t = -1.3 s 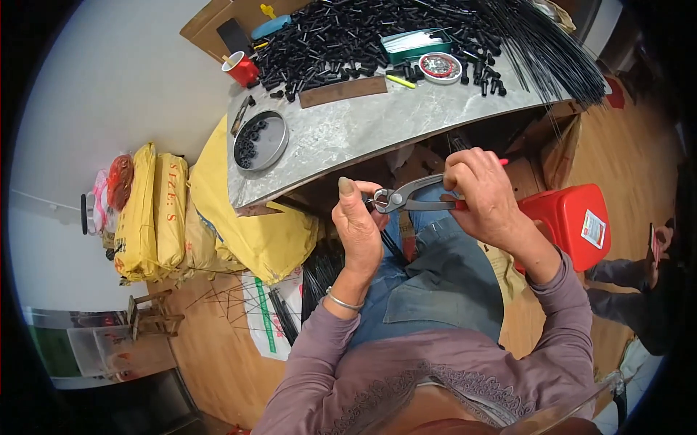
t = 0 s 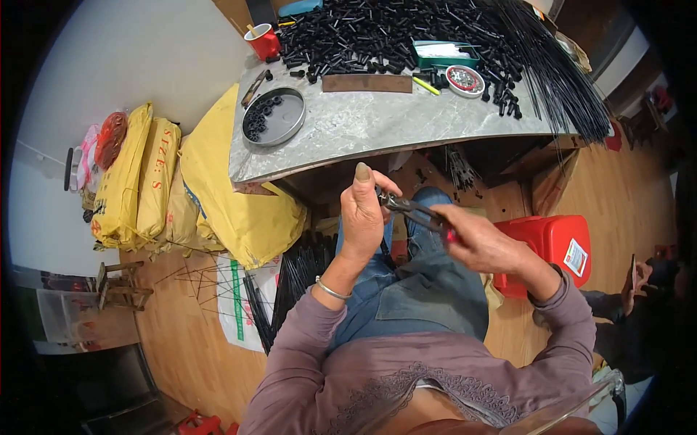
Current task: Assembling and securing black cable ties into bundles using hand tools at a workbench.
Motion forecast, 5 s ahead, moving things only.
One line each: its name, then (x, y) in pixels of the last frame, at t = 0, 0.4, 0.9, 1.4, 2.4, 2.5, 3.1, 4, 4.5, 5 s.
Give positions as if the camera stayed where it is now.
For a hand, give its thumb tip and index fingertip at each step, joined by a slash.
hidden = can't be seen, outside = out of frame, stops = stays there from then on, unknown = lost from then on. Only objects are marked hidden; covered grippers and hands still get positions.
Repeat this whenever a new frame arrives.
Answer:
red-handled pincer pliers: (420, 214) (418, 224) (416, 212) (422, 231) (458, 85) (458, 76) (449, 68) (454, 64) (443, 121) (402, 158)
bundle of thin black rods: (383, 246) (375, 246) (375, 247) (376, 247) (385, 241) (386, 241) (383, 229) (383, 229) (389, 221) (380, 241)
left hand: (354, 169)/(392, 198) (350, 171)/(385, 198) (348, 172)/(384, 202) (351, 174)/(386, 204) (347, 170)/(380, 197) (348, 171)/(381, 197) (345, 164)/(376, 190) (344, 167)/(377, 192) (372, 182)/(393, 164) (356, 207)/(374, 183)
right hand: (444, 253)/(442, 243) (444, 258)/(437, 242) (443, 233)/(443, 217) (434, 256)/(425, 253) (474, 105)/(472, 99) (476, 91)/(475, 87) (463, 81)/(468, 80) (468, 78)/(472, 79) (428, 124)/(427, 142) (375, 174)/(376, 186)

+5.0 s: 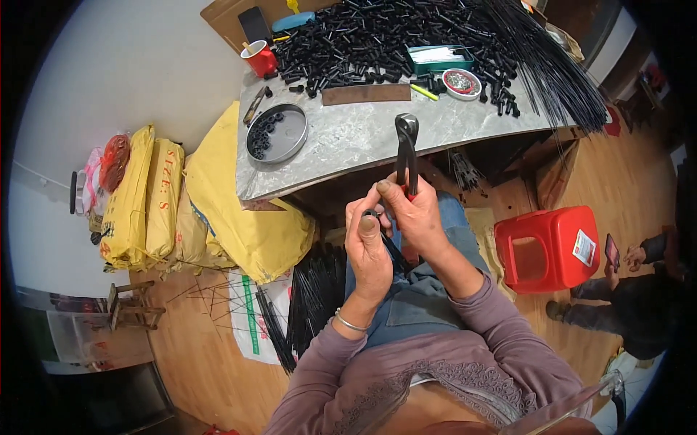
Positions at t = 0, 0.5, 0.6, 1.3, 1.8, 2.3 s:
red-handled pincer pliers: (407, 165) (390, 164) (389, 171) (386, 176) (380, 184) (400, 238)
bundle of thin black rods: (392, 248) (377, 249) (377, 248) (374, 245) (376, 251) (368, 250)
left hand: (366, 217)/(382, 191) (342, 215)/(367, 188) (339, 211)/(365, 185) (345, 207)/(366, 182) (349, 207)/(372, 188) (321, 190)/(371, 203)
right hand: (382, 182)/(384, 195) (374, 185)/(373, 194) (374, 194)/(374, 206) (371, 202)/(371, 208) (370, 204)/(370, 202) (407, 261)/(401, 258)

